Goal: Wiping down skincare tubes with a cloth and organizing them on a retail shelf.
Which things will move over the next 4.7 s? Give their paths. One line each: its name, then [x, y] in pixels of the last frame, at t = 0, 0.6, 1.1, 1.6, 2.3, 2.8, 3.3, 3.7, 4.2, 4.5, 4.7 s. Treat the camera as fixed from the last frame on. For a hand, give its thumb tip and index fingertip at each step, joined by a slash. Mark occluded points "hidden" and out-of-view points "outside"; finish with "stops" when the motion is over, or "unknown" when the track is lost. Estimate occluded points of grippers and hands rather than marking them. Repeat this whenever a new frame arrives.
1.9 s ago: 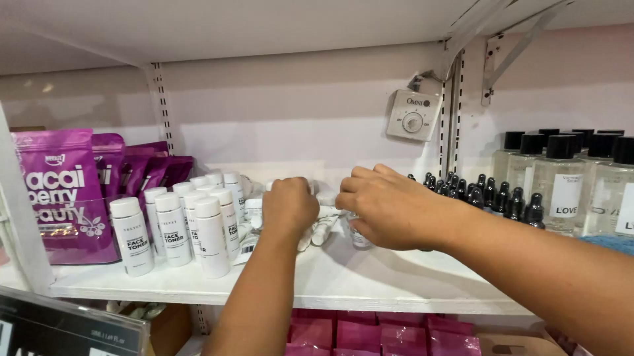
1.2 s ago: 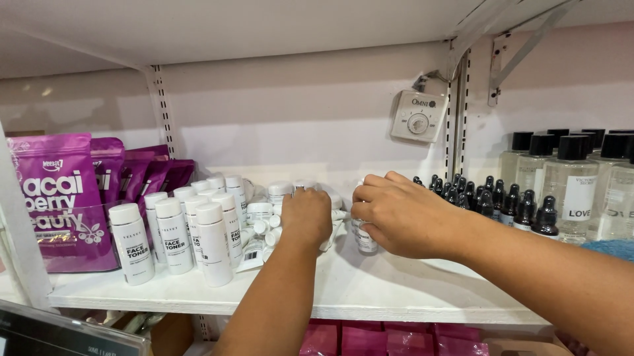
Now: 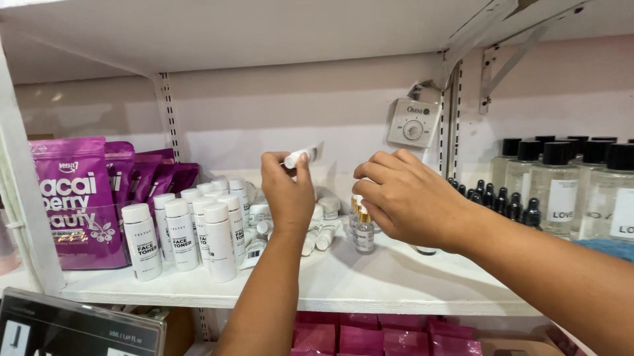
white skincare tube: [300, 157] [289, 163] [445, 195] [462, 212] [461, 222] [603, 198] outside outside [628, 258] [620, 277] outside
blue cloth: [606, 249] [606, 249] [589, 276] [575, 282] [582, 284] outside outside outside outside outside outside
left hand: [303, 156]/[288, 158] [287, 182]/[277, 185] [444, 226]/[428, 200] [462, 234]/[452, 204] [460, 224]/[465, 222] [602, 226]/[620, 223] outside outside [621, 244]/outside [608, 247]/[629, 239] [611, 246]/outside
right hand: [368, 204]/[361, 194] [476, 223]/[468, 196] [540, 270]/[545, 237] [554, 287]/[554, 253] [565, 286]/[572, 263] outside outside outside outside outside outside

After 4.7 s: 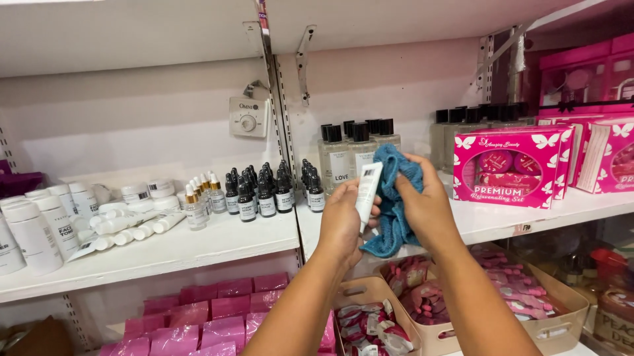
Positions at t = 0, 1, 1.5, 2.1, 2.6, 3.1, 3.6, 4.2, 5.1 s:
white skincare tube: [368, 193] [365, 202] [361, 199] [357, 196] [357, 200] [342, 169] [352, 195] [343, 192] [353, 188]
blue cloth: [393, 200] [388, 213] [373, 219] [385, 209] [381, 206] [375, 216] [382, 206] [390, 218] [387, 204]
left hand: [353, 187]/[369, 179] [354, 183]/[373, 188] [338, 179]/[359, 176] [351, 177]/[358, 180] [349, 179]/[357, 176] [340, 173]/[357, 173] [341, 178]/[357, 178] [329, 184]/[346, 182] [343, 177]/[360, 179]
right hand: [397, 176]/[399, 157] [380, 198]/[380, 174] [367, 228]/[357, 204] [376, 192]/[372, 169] [377, 192]/[368, 166] [374, 221]/[365, 204] [372, 194]/[372, 169] [381, 211]/[382, 192] [386, 184]/[387, 157]

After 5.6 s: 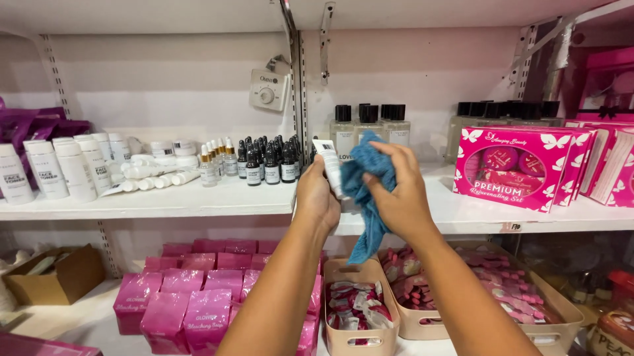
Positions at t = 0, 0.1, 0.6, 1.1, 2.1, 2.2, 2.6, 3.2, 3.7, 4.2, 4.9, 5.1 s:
white skincare tube: [330, 168] [323, 149] [329, 165] [350, 169] [168, 148] [158, 141] [118, 133] [124, 141] [116, 136] [132, 139] [163, 139] [170, 144]
blue cloth: [368, 188] [355, 196] [388, 185] [389, 181] [280, 164] stops
left hand: [317, 155]/[334, 152] [317, 152]/[334, 152] [314, 155]/[329, 149] [337, 154]/[347, 158] [167, 150]/[155, 143] [160, 144]/[144, 137] [125, 139]/[108, 131] [130, 149]/[114, 142] [125, 142]/[109, 134] [139, 145]/[121, 138] [164, 147]/[154, 134] [169, 151]/[162, 140]
right hand: [367, 176]/[373, 144] [345, 208]/[337, 176] [376, 173]/[395, 143] [382, 168]/[412, 139] [190, 166]/[187, 161] [185, 167]/[182, 163] [177, 193]/[178, 161] [166, 195]/[173, 175] [163, 176]/[165, 161] [157, 163]/[158, 153] [194, 133]/[198, 137] [197, 144]/[201, 146]

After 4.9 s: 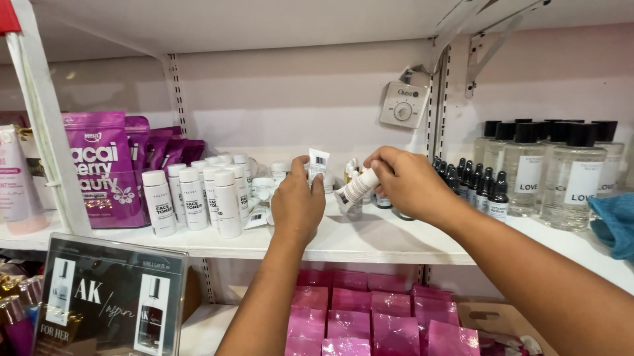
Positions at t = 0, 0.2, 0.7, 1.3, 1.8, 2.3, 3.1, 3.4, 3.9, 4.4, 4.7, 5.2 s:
white skincare tube: [318, 167] [325, 172] [329, 184] [329, 203] [328, 220] stops
white skincare tube: [357, 189] [362, 199] [369, 215] [375, 218] [376, 223] [377, 224] [367, 218] [355, 208] [329, 208] [327, 209] [328, 210] [328, 204]
bunch of white skincare tubes: hidden hidden hidden hidden hidden hidden hidden [312, 184] [303, 181] [274, 159] [273, 159] hidden
left hand: [319, 176]/[306, 161] [325, 181]/[313, 167] [333, 192]/[319, 184] [325, 193]/[325, 195] [313, 217]/[311, 211] [312, 213]/[311, 205] [311, 206]/[308, 198] [317, 199]/[302, 190] [310, 194]/[295, 187] [286, 176]/[278, 171] [288, 183]/[269, 170] [295, 189]/[291, 179]
right hand: [372, 164]/[368, 167] [378, 177]/[374, 178] [386, 199]/[380, 197] [388, 225]/[387, 211] [384, 226]/[390, 220] [384, 227]/[391, 219] [369, 220]/[380, 215] [352, 207]/[367, 205] [324, 223]/[343, 203] [330, 219]/[340, 204] [330, 220]/[341, 206] [333, 212]/[345, 206]

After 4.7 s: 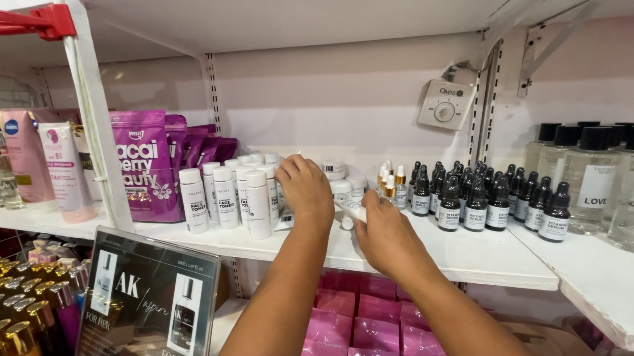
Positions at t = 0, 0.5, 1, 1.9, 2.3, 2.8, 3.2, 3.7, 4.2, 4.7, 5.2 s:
white skincare tube: [354, 211] [354, 205] [354, 209] [356, 210] [355, 210] [358, 212] [359, 212] [360, 212] [361, 209] [379, 193] [486, 195]
bunch of white skincare tubes: [299, 155] hidden hidden hidden hidden hidden hidden hidden hidden [304, 193] [304, 193]
left hand: [314, 181]/[295, 167] [320, 188]/[317, 176] [337, 220]/[326, 205] [322, 212]/[322, 205] [322, 212]/[321, 203] [321, 210]/[321, 192] [321, 210]/[320, 192] [320, 212]/[321, 190] [324, 213]/[326, 197] [359, 186]/[362, 182] [486, 195]/[483, 182]
right hand: [356, 221]/[368, 207] [359, 213]/[372, 208] [358, 222]/[373, 206] [360, 223]/[374, 209] [360, 223]/[375, 208] [361, 224]/[377, 208] [362, 224]/[378, 209] [364, 226]/[378, 211] [364, 220]/[378, 209] [376, 206]/[391, 197] [475, 232]/[509, 211]

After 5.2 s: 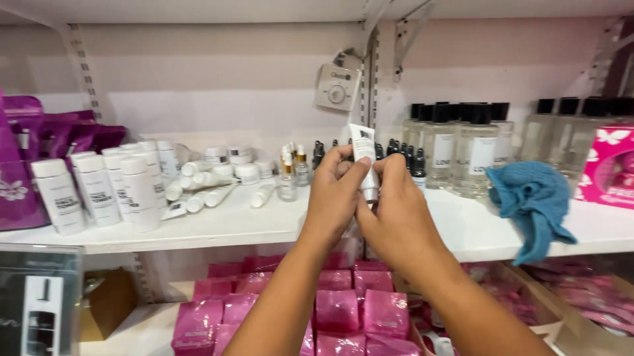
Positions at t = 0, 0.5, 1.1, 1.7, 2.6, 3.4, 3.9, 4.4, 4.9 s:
blue cloth: [531, 201] [531, 201] [520, 203] [502, 187] [526, 195] [508, 196] [510, 206] [504, 209] [493, 207]
white skincare tube: [365, 160] [459, 169] [471, 181] [467, 206] [473, 184] [473, 199] [459, 174] [453, 163] [448, 159]
left hand: [366, 161]/[365, 151] [455, 170]/[458, 161] [470, 180]/[471, 171] [464, 192]/[472, 171] [489, 200]/[471, 182] [486, 209]/[468, 182] [473, 194]/[458, 176] [461, 178]/[450, 176] [455, 178]/[451, 173]
right hand: [356, 192]/[380, 171] [474, 194]/[478, 180] [514, 186]/[517, 172] [488, 175]/[490, 151] [522, 162]/[532, 149] [490, 193]/[494, 169] [496, 187]/[495, 166] [469, 209]/[484, 157] [464, 199]/[478, 147]

